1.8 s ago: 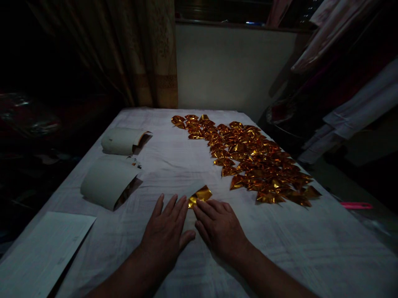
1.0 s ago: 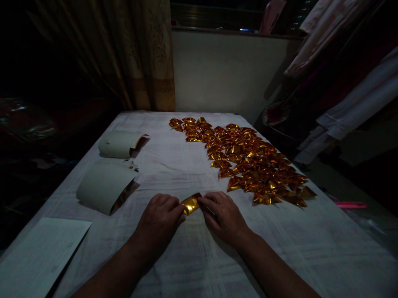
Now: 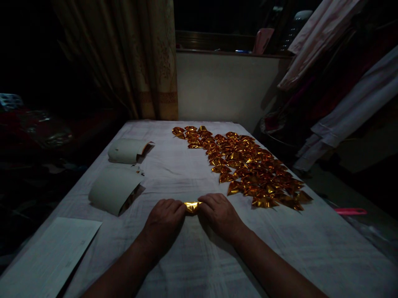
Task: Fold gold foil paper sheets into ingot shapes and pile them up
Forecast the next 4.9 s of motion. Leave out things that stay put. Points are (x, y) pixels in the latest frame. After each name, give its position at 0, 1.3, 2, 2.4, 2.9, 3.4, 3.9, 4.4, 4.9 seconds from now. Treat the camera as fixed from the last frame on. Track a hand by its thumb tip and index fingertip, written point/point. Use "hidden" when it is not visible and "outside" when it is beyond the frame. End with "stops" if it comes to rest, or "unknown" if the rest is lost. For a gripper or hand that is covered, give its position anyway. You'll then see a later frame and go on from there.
left hand: (181, 213)/(186, 213) (190, 234)/(199, 218) (192, 236)/(197, 217) (193, 235)/(198, 216) (193, 236)/(196, 218) (192, 236)/(196, 217) (187, 236)/(195, 225) (190, 237)/(196, 221) (177, 215)/(183, 211)
right hand: (200, 208)/(196, 208) (203, 212)/(204, 216) (202, 210)/(203, 214) (201, 211)/(203, 214) (204, 210)/(202, 211) (200, 210)/(201, 212) (201, 210)/(200, 212) (196, 214)/(197, 215) (197, 212)/(196, 215)

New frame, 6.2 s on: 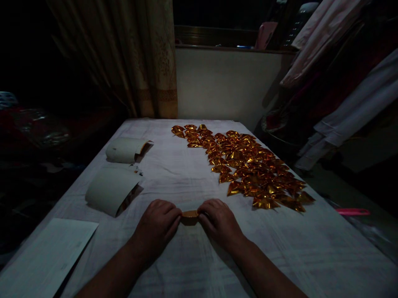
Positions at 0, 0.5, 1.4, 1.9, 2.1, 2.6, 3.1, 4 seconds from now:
gold foil paper sheet: (190, 216) (189, 209) (189, 205) (184, 207) (186, 206) (190, 205) stops
left hand: (180, 217)/(182, 218) (179, 213)/(180, 213) (177, 211)/(182, 206) (174, 213)/(186, 202) (174, 213)/(185, 203) (192, 233)/(196, 209) (176, 222)/(183, 212) (183, 212)/(181, 209)
right hand: (200, 215)/(197, 214) (200, 207)/(198, 210) (199, 203)/(199, 205) (186, 225)/(183, 203) (190, 225)/(188, 202) (194, 223)/(194, 200) (194, 223)/(194, 200) (201, 210)/(196, 202)

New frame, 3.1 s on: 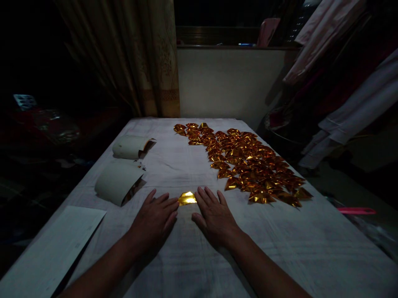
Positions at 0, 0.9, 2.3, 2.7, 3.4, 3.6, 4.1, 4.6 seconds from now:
gold foil paper sheet: (188, 198) (188, 199) (187, 198) (188, 199) (190, 209) stops
left hand: (175, 212)/(182, 204) (182, 203)/(180, 201) (179, 197)/(176, 190) (177, 199)/(178, 194) (181, 213)/(185, 211) (182, 214)/(186, 210) (184, 214)/(187, 212) (183, 211)/(183, 214)
right hand: (192, 214)/(193, 194) (199, 202)/(195, 195) (200, 202)/(194, 198) (200, 203)/(195, 194) (200, 211)/(195, 208) (200, 213)/(195, 208) (199, 212)/(195, 211) (197, 207)/(197, 210)

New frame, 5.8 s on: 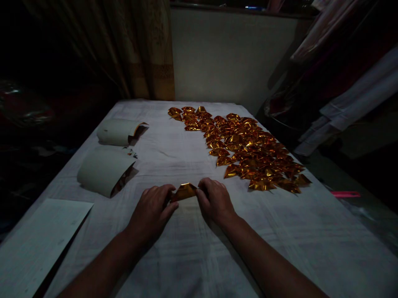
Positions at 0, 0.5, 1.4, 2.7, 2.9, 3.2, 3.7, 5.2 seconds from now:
gold foil paper sheet: (185, 192) (182, 194) (182, 187) (191, 183) (190, 182) (190, 181) (189, 178) (183, 199)
left hand: (175, 202)/(176, 193) (175, 181)/(170, 169) (186, 191)/(182, 183) (188, 192)/(181, 191) (189, 195)/(183, 192) (187, 192)/(182, 196) (182, 188)/(175, 187) (162, 206)/(170, 202)
right hand: (200, 191)/(197, 189) (195, 192)/(188, 180) (193, 181)/(197, 176) (200, 177)/(205, 175) (202, 176)/(205, 173) (202, 176)/(201, 174) (203, 176)/(202, 174) (199, 203)/(194, 200)

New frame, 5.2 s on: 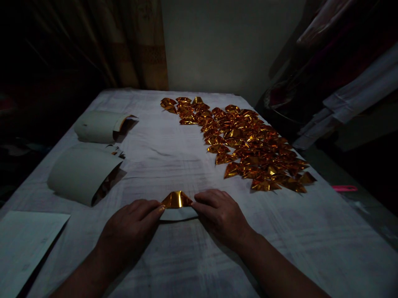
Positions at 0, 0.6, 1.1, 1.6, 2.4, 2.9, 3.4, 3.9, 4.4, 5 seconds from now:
left hand: (153, 216)/(163, 209) (154, 217)/(165, 210) (154, 217)/(166, 210) (159, 216)/(167, 208) (160, 216)/(169, 208) (161, 218)/(174, 208) (166, 212)/(165, 212) (164, 207)/(163, 207) (165, 217)/(167, 210) (161, 208)/(165, 199)
right hand: (197, 209)/(191, 205) (207, 207)/(199, 204) (203, 210)/(194, 209) (202, 212)/(190, 202) (192, 212)/(185, 206) (192, 212)/(183, 206) (194, 206)/(188, 206) (193, 203)/(189, 207) (197, 214)/(185, 201) (188, 208)/(183, 207)

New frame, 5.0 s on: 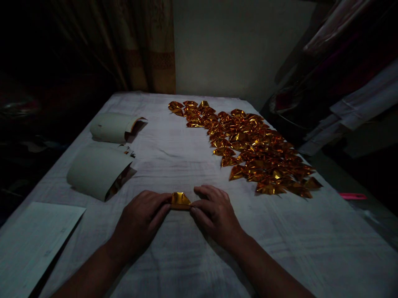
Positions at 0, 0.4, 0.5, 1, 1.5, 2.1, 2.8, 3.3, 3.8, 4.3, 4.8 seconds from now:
gold foil paper sheet: (180, 201) (180, 200) (180, 201) (182, 199) (185, 194) (184, 188) (184, 189) (184, 189) stops
left hand: (169, 205)/(173, 197) (168, 201)/(171, 194) (168, 202)/(173, 195) (174, 212)/(172, 213) (170, 211)/(179, 204) (167, 207)/(180, 197) (169, 215)/(182, 202) (169, 216)/(184, 202) (172, 216)/(185, 206) (171, 216)/(184, 207) (170, 216)/(179, 212)
right hand: (194, 207)/(190, 206) (195, 204)/(193, 201) (195, 204)/(193, 197) (196, 196)/(193, 195) (188, 212)/(184, 206) (180, 211)/(178, 192) (187, 204)/(184, 206) (187, 200)/(187, 202) (190, 198)/(186, 198) (191, 199)/(186, 199) (204, 191)/(199, 188)

